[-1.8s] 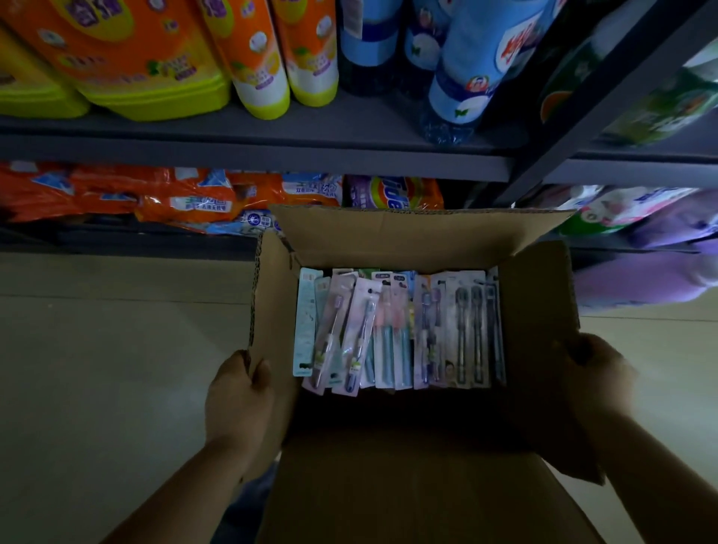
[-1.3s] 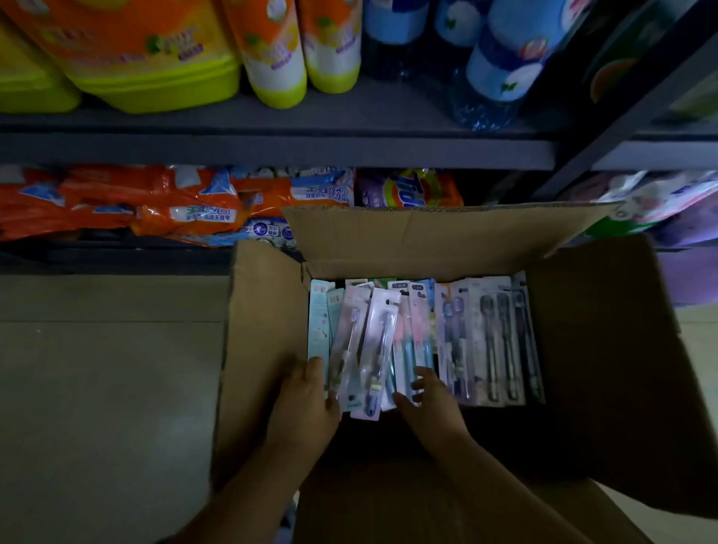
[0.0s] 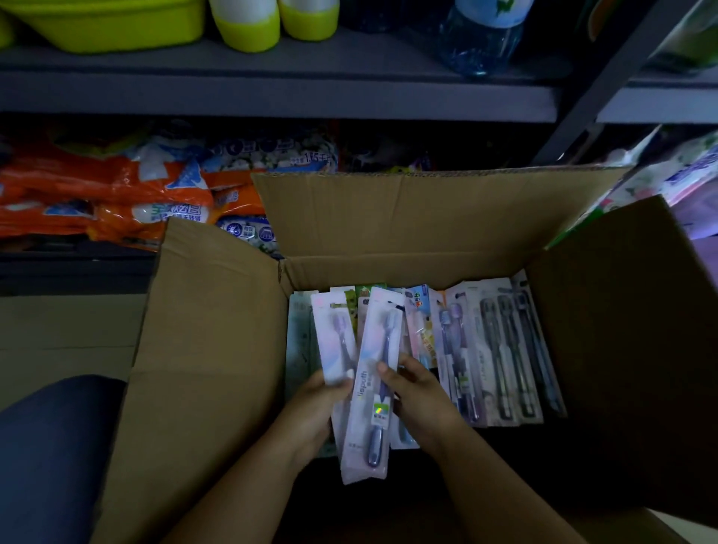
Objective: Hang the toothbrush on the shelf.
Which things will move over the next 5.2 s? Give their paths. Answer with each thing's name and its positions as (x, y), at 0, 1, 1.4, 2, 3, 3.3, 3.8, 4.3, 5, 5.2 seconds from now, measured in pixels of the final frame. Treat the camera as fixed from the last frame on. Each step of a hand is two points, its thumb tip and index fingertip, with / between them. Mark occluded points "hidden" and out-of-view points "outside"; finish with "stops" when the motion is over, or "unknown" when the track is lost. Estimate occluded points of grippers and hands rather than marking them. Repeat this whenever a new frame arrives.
purple toothbrush in lilac pack: (339, 370) (341, 347) (340, 343) (341, 335) (316, 364) (317, 365) (303, 356) (244, 356) (219, 357) (216, 363)
blue toothbrush in lilac pack: (374, 384) (374, 345) (411, 341) (384, 337) (339, 355) (340, 355) (327, 349) (281, 348) (258, 347) (254, 351)
pink and teal toothbrush pack: (412, 370) (412, 370) (412, 370) (412, 370) (412, 370) (398, 358) (427, 373) stops
pink and teal toothbrush pack: (383, 366) (383, 366) (383, 366) (383, 366) (383, 366) (383, 366) (383, 366) (365, 374) stops
left hand: (360, 382)/(364, 368) (335, 340)/(369, 344) (326, 333)/(359, 344) (332, 331)/(375, 338) (339, 368)/(337, 355) (340, 367)/(338, 353) (328, 360)/(330, 343) (293, 366)/(292, 341) (259, 387)/(278, 346) (259, 389)/(275, 346)
right hand: (375, 366)/(370, 363) (371, 349)/(373, 344) (417, 339)/(410, 338) (390, 353)/(381, 341) (407, 389)/(421, 372) (394, 395)/(412, 376) (419, 391)/(438, 370) (359, 392)/(365, 375) (332, 394)/(341, 381) (318, 395)/(326, 382)

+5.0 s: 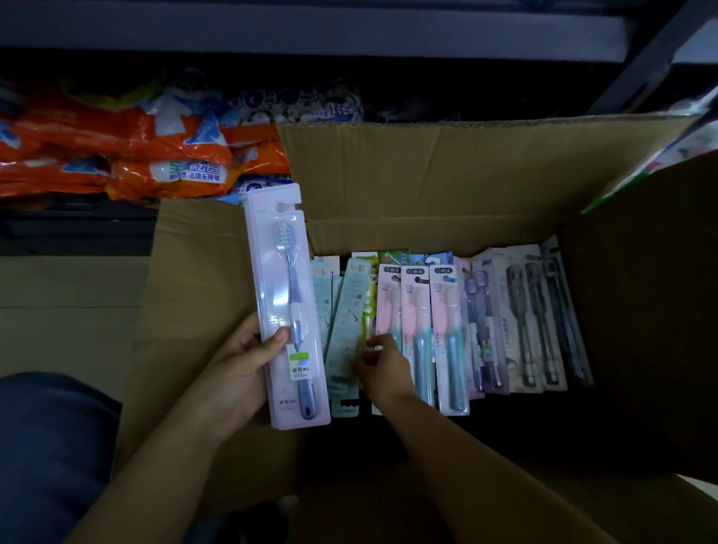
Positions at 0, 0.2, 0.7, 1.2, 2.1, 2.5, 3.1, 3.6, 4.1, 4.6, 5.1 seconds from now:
purple toothbrush in lilac pack: (257, 312) (255, 316) (264, 311) (275, 312) (321, 333) (316, 334) (320, 338) (341, 329) (331, 318) (335, 317) (325, 317)
blue toothbrush in lilac pack: (289, 306) (285, 309) (294, 308) (305, 309) (349, 328) (345, 329) (347, 333) (367, 328) (358, 321) (352, 323) (339, 329)
blue toothbrush in lilac pack: hidden hidden hidden hidden hidden (464, 318) (436, 340) (425, 314) (393, 322) (379, 323) (368, 332)
pink and teal toothbrush pack: (450, 340) (450, 340) (450, 340) (450, 340) (471, 347) (421, 356) stops
green and orange children's toothbrush pack: (367, 314) (366, 312) (407, 314) (415, 346) (413, 353) stops
mint green toothbrush pack: (349, 328) (344, 330) (351, 346) (351, 346) hidden hidden hidden hidden hidden hidden hidden
left hand: (290, 347)/(303, 307) (290, 348)/(301, 308) (304, 343)/(309, 305) (311, 347)/(314, 303) (351, 338)/(359, 321) (345, 339)/(353, 321) (348, 344)/(354, 326) (372, 339)/(373, 315) (370, 336)/(363, 303) (387, 357)/(372, 309) (380, 364)/(363, 318)
right hand: (353, 358)/(362, 345) (338, 358)/(346, 346) (461, 318)/(447, 312) (442, 339)/(427, 325) (480, 328)/(473, 320) (452, 331)/(450, 314) (425, 351)/(450, 323) (415, 311)/(426, 293) (395, 325)/(406, 294) (392, 329)/(396, 303) (465, 362)/(478, 324)

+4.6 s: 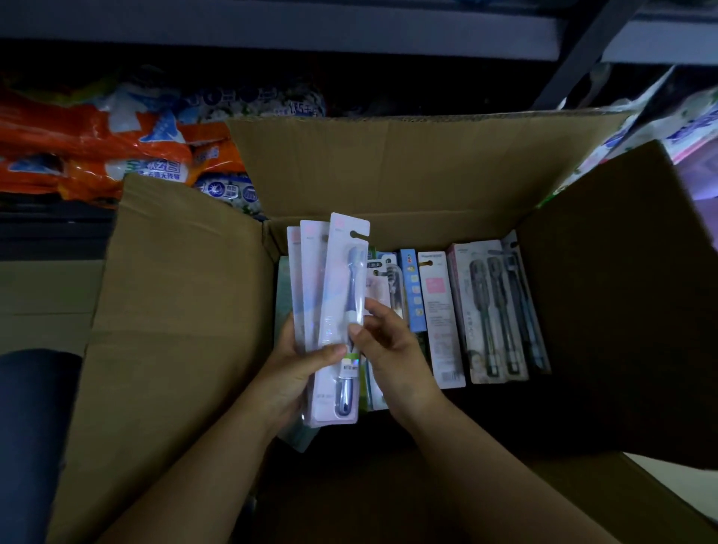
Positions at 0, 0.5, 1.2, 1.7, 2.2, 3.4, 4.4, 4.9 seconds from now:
purple toothbrush in lilac pack: (296, 314) (286, 314) (298, 310) (312, 254) hidden hidden hidden hidden
blue toothbrush in lilac pack: (313, 320) (300, 326) (313, 322) (340, 261) hidden hidden hidden hidden
blue toothbrush in lilac pack: (341, 319) (330, 328) (343, 327) (380, 266) hidden hidden hidden hidden
purple toothbrush in lilac pack: hidden hidden (403, 314) (447, 249) hidden hidden hidden hidden
left hand: (347, 352)/(334, 306) (342, 359)/(326, 315) (355, 356)/(341, 316) (413, 332)/(364, 257) unknown
right hand: (353, 324)/(358, 298) (433, 357)/(446, 320) (398, 357)/(395, 324) (401, 337)/(421, 278) unknown

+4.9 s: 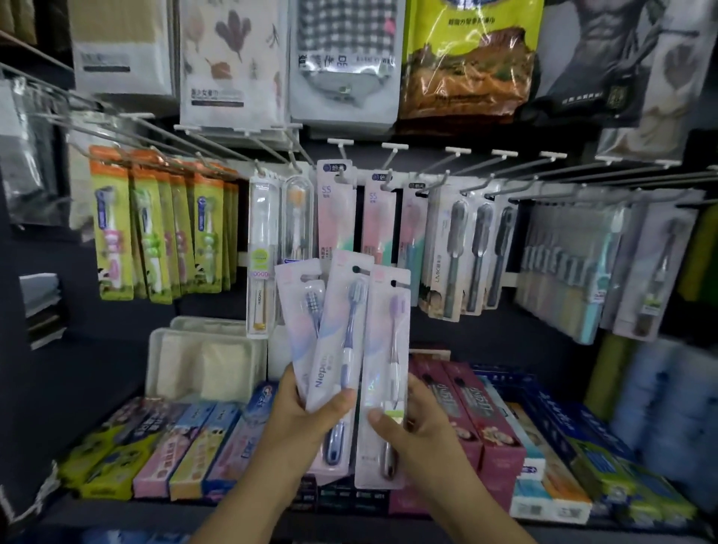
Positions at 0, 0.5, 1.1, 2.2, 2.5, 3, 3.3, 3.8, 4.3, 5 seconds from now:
purple toothbrush in lilac pack: hidden hidden hidden hidden hidden hidden hidden hidden (443, 368) (474, 324)
blue toothbrush in lilac pack: (305, 350) (297, 372) (318, 373) (352, 363) (393, 357) (423, 346) (409, 331) (432, 328) (467, 353) (490, 334)
blue toothbrush in lilac pack: (339, 365) (325, 370) (343, 372) (371, 369) (408, 362) (434, 362) (423, 349) (444, 347) (483, 352) (528, 271)
purple toothbrush in lilac pack: (384, 377) (479, 332) (471, 302) (524, 289) (533, 282) (521, 262) (521, 258) (513, 255) (513, 255) hidden
left hand: (353, 389)/(329, 353) (340, 387)/(314, 360) (352, 387)/(329, 354) (376, 384)/(355, 356) (405, 383)/(391, 351) (453, 405)/(405, 347) (427, 387)/(401, 343) (456, 365)/(413, 330) (450, 342)/(442, 331) (457, 326)/(456, 311)
right hand: (369, 412)/(375, 373) (458, 359)/(463, 347) (450, 341)/(453, 322) (510, 317)/(515, 298) (523, 305)/(529, 287) (515, 280)/(526, 267) (510, 282)/(520, 270) (490, 305)/(515, 293) (471, 343)/(465, 356) (518, 271)/(517, 270)

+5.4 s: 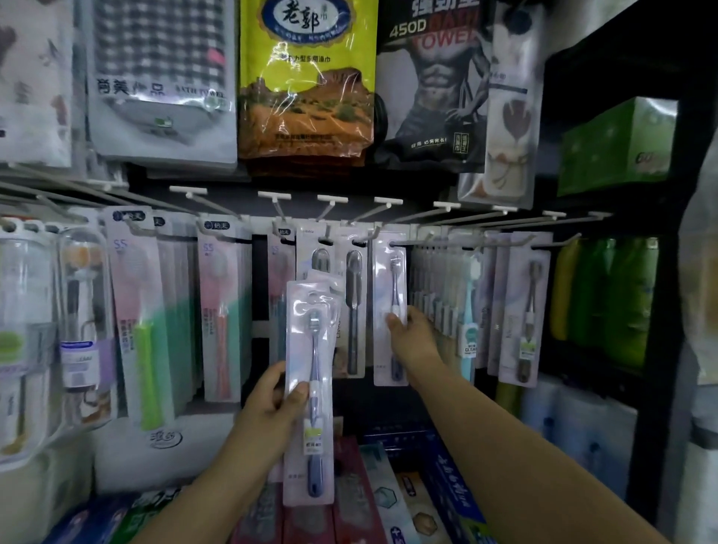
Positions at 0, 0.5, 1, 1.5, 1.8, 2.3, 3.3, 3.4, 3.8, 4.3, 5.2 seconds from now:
purple toothbrush in lilac pack: (334, 392) (333, 382) (329, 395) (320, 386) (307, 381) (330, 377) (393, 310) (393, 307) (390, 303) (390, 303) hidden
blue toothbrush in lilac pack: (311, 393) (320, 399) (399, 377) (408, 313) (396, 310) (389, 309) hidden hidden hidden hidden hidden
left hand: (307, 380)/(308, 357) (317, 384)/(312, 364) (331, 401)/(330, 379) (319, 392)/(317, 367) (308, 385)/(309, 367) (332, 386)/(331, 378) (304, 404)/(310, 393) (297, 407)/(304, 397) (279, 431)/(287, 424) outside unknown
right hand: (391, 311)/(403, 306) (368, 364)/(377, 358) (387, 386)/(390, 371) (409, 320)/(427, 303) (396, 324)/(405, 314) (357, 399)/(353, 400) (398, 348)/(398, 333) (398, 347)/(397, 331) (389, 394)/(404, 385) outside unknown

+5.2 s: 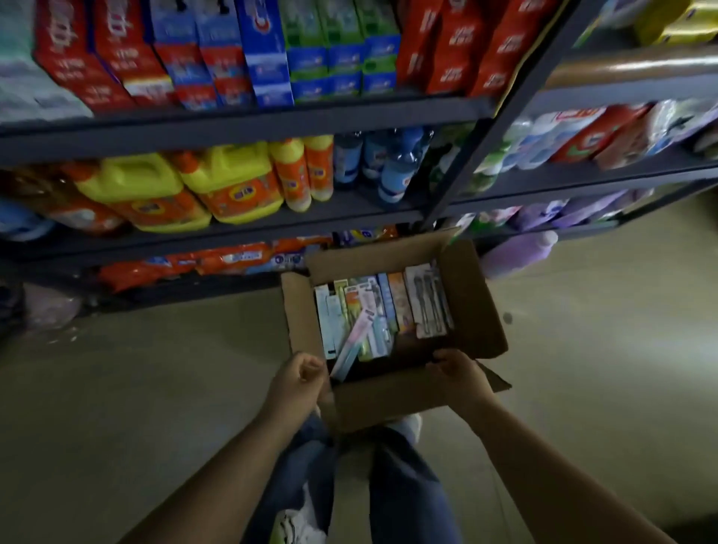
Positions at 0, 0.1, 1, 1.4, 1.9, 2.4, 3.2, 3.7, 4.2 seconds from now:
pink and teal toothbrush pack: (353, 343) (353, 343) (353, 343) (375, 337) (362, 328) (359, 333) (363, 340) stops
pink and teal toothbrush pack: (375, 320) (375, 320) (375, 320) (376, 329) (368, 323) (363, 329) stops
pink and teal toothbrush pack: hidden hidden (358, 325) (358, 325) (358, 325) (358, 325) (358, 325) (379, 335) (364, 332)
toothbrush in clear case: hidden hidden (381, 315) (381, 315) (381, 315) (381, 323) (382, 335) (381, 339) (381, 343)
left hand: (321, 369)/(325, 371) (325, 369)/(328, 372) (358, 349)/(347, 342) (349, 345)/(352, 346) (346, 320)/(348, 317) (358, 327)/(357, 317) (348, 332)/(342, 321) (348, 331)/(344, 320) (357, 331)/(351, 317)
right hand: (426, 366)/(433, 355) (417, 364)/(421, 356) (377, 334)/(382, 331) (373, 330)/(380, 327) (363, 320)/(361, 316) (359, 325)/(355, 322) (384, 339)/(382, 339) (386, 331)/(382, 334) (366, 320)/(363, 323)

